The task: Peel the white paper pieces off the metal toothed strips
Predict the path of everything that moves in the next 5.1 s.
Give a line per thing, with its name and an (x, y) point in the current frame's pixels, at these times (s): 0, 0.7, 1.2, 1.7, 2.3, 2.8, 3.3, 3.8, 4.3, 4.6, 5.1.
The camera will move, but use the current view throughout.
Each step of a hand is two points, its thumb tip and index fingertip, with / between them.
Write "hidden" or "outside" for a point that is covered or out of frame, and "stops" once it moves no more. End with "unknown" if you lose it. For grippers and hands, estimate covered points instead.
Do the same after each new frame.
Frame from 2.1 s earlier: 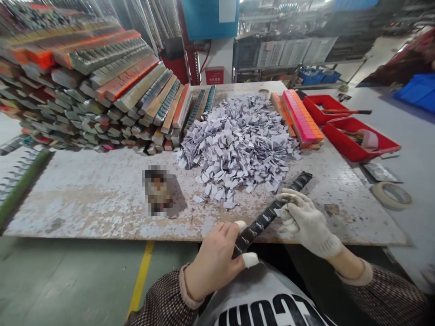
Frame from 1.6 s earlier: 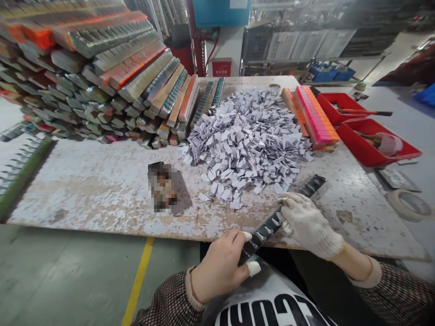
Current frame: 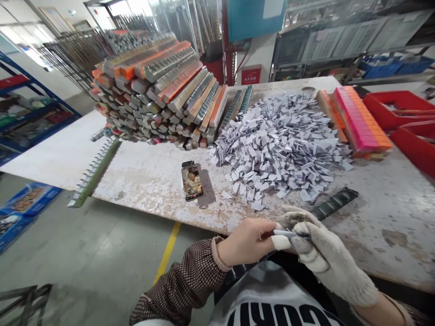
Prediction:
white paper piece: (285, 234) (302, 252) (300, 260) (303, 239) (307, 220) (305, 221) hidden hidden hidden hidden hidden
white paper piece: hidden hidden hidden hidden hidden hidden hidden hidden (276, 209) (283, 215) (317, 212)
left hand: (294, 244)/(280, 247) (308, 264)/(278, 269) (293, 256)/(275, 264) (288, 254)/(275, 249) (269, 266)/(270, 243) (270, 266)/(269, 241) (260, 223)/(256, 219) (248, 196)/(251, 191) (272, 210)/(274, 208) (291, 227)/(285, 221) (276, 256)/(275, 237)

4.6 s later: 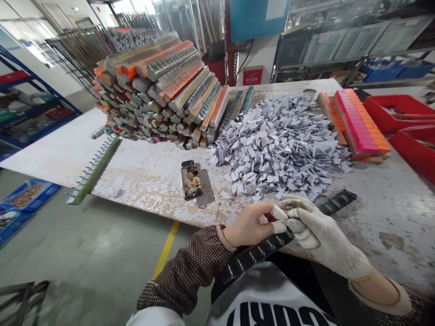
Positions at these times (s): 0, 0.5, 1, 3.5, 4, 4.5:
white paper piece: (282, 216) (316, 213) (316, 214) hidden hidden hidden
left hand: (290, 228)/(284, 221) (274, 257)/(274, 238) (274, 261)/(274, 242) (280, 238)/(284, 230) (284, 243)/(265, 248) (291, 247)/(280, 245)
right hand: (288, 222)/(282, 210) (328, 213)/(327, 218) (317, 207)/(318, 211) (291, 226)/(284, 225) (293, 235)/(289, 237) unknown

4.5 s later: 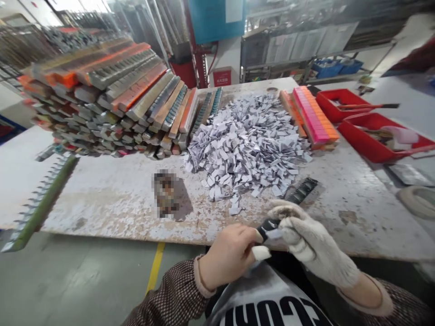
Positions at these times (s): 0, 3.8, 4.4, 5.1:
black slotted strip: (265, 230) (257, 237) stops
left hand: (267, 251)/(258, 249) (264, 237)/(257, 242) (250, 258)/(254, 241) (255, 259)/(252, 241)

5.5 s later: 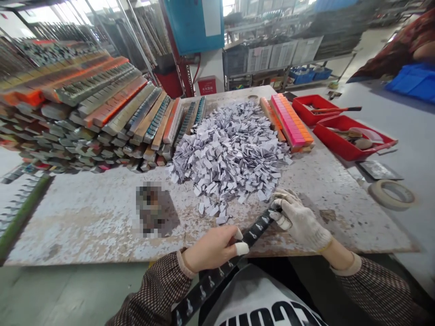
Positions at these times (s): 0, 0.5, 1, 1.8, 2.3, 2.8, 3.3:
black slotted strip: (243, 244) (241, 254) (238, 259) (238, 270) (238, 270) (244, 250) (245, 248)
white paper piece: hidden hidden (215, 191) (241, 229) (250, 247) (288, 201) (282, 206)
left hand: (244, 250)/(240, 246) (239, 219)/(235, 220) (221, 194)/(219, 194) (237, 237)/(233, 232) (247, 256)/(239, 269) (243, 271)/(240, 256) (234, 285)/(239, 259)
right hand: (272, 212)/(275, 209) (273, 214)/(275, 209) (274, 215)/(275, 210) (249, 235)/(245, 230) unknown

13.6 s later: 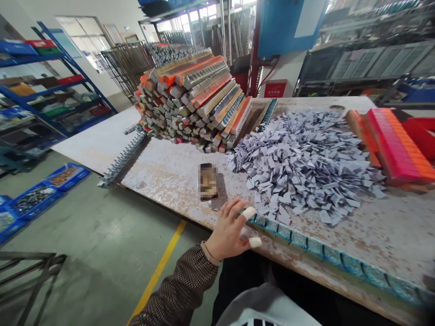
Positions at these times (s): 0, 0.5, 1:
teal slotted strip: (326, 254) (330, 246) (328, 234)
left hand: (258, 240)/(253, 214) (266, 237)/(263, 222) (270, 251)/(269, 232)

